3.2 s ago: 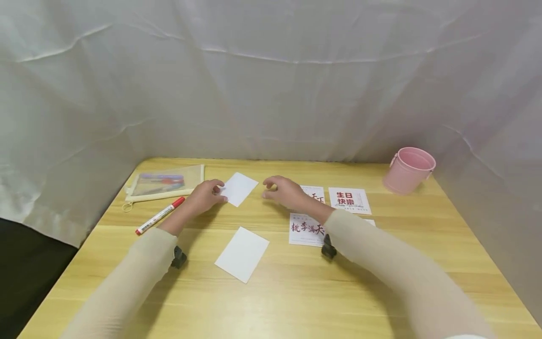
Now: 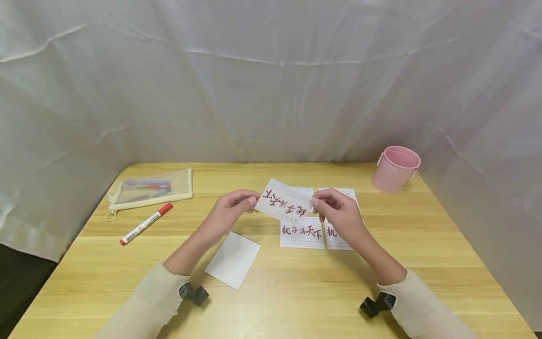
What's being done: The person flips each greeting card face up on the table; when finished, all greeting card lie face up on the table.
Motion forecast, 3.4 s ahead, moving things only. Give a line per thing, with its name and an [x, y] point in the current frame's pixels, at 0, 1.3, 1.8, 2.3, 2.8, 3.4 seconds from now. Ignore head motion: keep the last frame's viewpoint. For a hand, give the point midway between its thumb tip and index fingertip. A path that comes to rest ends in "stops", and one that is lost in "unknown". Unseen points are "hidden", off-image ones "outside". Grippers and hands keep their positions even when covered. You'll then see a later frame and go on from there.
white greeting card with red calligraphy: [285, 202] [274, 240] [282, 213] [267, 212] [255, 202] [254, 197]
left hand: [260, 200] [269, 211] [258, 204] [248, 198] [240, 191] [240, 187]
right hand: [314, 201] [290, 219] [305, 205] [286, 197] [269, 189] [268, 188]

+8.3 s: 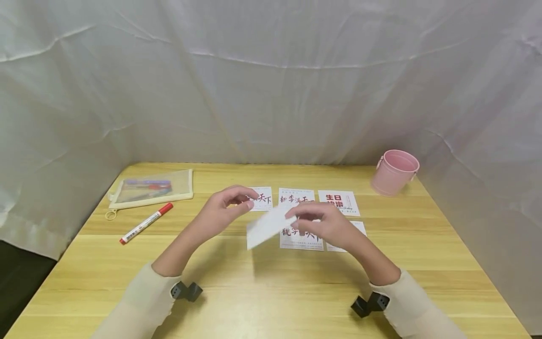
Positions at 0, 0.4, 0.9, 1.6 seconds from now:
dark floral greeting card with white back: [271, 225] [281, 210] [272, 215] [256, 236]
left hand: [257, 201] [257, 198] [253, 198] [237, 222]
right hand: [291, 221] [303, 200] [294, 201] [271, 220]

